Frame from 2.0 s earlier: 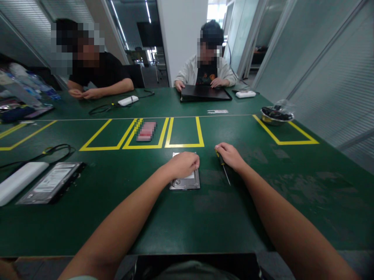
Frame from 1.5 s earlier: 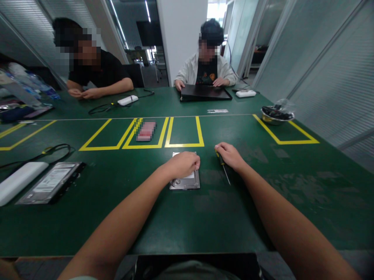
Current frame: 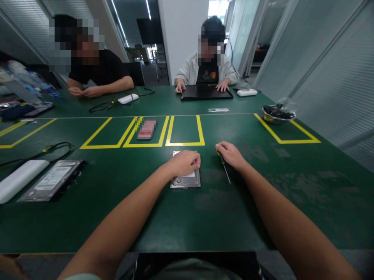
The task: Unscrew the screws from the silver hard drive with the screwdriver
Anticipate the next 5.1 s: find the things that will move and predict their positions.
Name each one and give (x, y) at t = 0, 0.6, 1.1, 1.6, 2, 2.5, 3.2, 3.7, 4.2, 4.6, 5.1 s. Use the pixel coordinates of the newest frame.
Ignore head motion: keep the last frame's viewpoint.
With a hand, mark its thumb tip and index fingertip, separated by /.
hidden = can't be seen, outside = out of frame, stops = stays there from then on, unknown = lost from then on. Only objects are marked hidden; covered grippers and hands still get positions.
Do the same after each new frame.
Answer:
black and yellow screwdriver: (223, 161) (223, 161) (223, 161) (223, 161) (220, 154) (219, 148) (212, 152) stops
left hand: (198, 165)/(197, 166) (198, 165)/(197, 166) (198, 165)/(198, 167) (196, 170)/(196, 167) (200, 186)/(195, 173) stops
right hand: (216, 145)/(216, 150) (216, 145)/(216, 150) (214, 146)/(215, 147) (215, 144)/(216, 149) (226, 136)/(222, 141) (232, 136)/(231, 133) (218, 144)/(220, 138) (219, 143)/(220, 138) (218, 144)/(220, 138) (218, 145)/(220, 138) (212, 147)/(213, 138)

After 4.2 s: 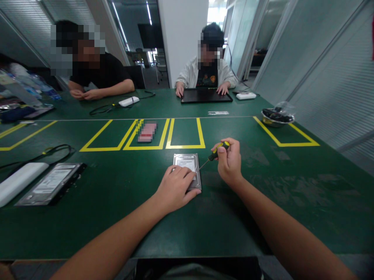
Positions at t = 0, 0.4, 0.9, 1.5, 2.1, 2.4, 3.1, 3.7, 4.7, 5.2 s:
black and yellow screwdriver: (213, 155) (213, 155) (210, 155) (201, 152) (197, 151) (198, 151) (203, 151) (204, 150) stops
right hand: (219, 147)/(221, 142) (219, 148)/(221, 141) (213, 150)/(214, 141) (200, 149)/(195, 142) (196, 148)/(193, 143) (197, 147)/(194, 142) (203, 142)/(202, 138) (204, 142)/(204, 139) (209, 145)/(203, 139) (214, 144)/(207, 138)

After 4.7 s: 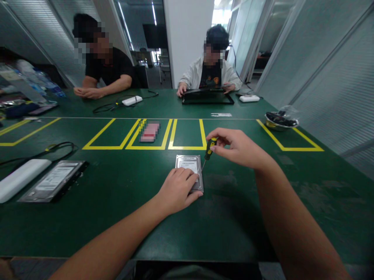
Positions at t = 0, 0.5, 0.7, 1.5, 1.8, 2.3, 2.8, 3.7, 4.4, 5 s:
black and yellow screwdriver: (209, 153) (211, 154) (210, 153) (216, 155) (215, 155) (214, 155) (212, 155) (206, 159) (209, 154) (214, 151)
right hand: (214, 148)/(208, 141) (219, 147)/(212, 140) (216, 147)/(211, 140) (218, 148)/(226, 146) (219, 151)/(220, 146) (219, 150)/(217, 145) (218, 151)/(213, 146) (206, 154)/(200, 151) (209, 145)/(206, 140) (217, 142)/(214, 134)

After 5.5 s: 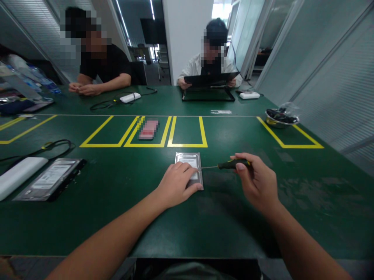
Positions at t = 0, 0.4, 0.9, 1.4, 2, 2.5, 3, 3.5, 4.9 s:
left hand: (202, 185)/(199, 173) (198, 177)/(200, 167) stops
right hand: (238, 165)/(236, 156) (242, 166)/(238, 161) (239, 166)/(234, 162) (240, 166)/(237, 162) (236, 167)/(235, 164) (236, 167)/(235, 164) (235, 168)/(235, 164) (234, 169)/(234, 166) (227, 168)/(223, 159)

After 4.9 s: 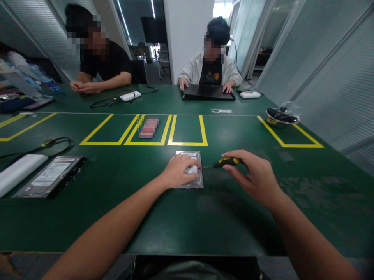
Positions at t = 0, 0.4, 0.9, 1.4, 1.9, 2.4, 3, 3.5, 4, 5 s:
black and yellow screwdriver: (220, 163) (209, 157) (202, 151) (205, 151) (207, 150) (204, 151) stops
left hand: (196, 175)/(200, 167) (197, 175)/(195, 170) (200, 180)/(193, 176) (202, 184)/(194, 177) (200, 182)/(193, 178) stops
right hand: (227, 166)/(223, 157) (216, 156)/(207, 150) (203, 142)/(193, 139) (209, 146)/(201, 146) (212, 143)/(204, 149) (203, 142)/(203, 142) (206, 142)/(198, 140) (207, 140)/(196, 137) (208, 140)/(199, 138) (208, 139)/(204, 140)

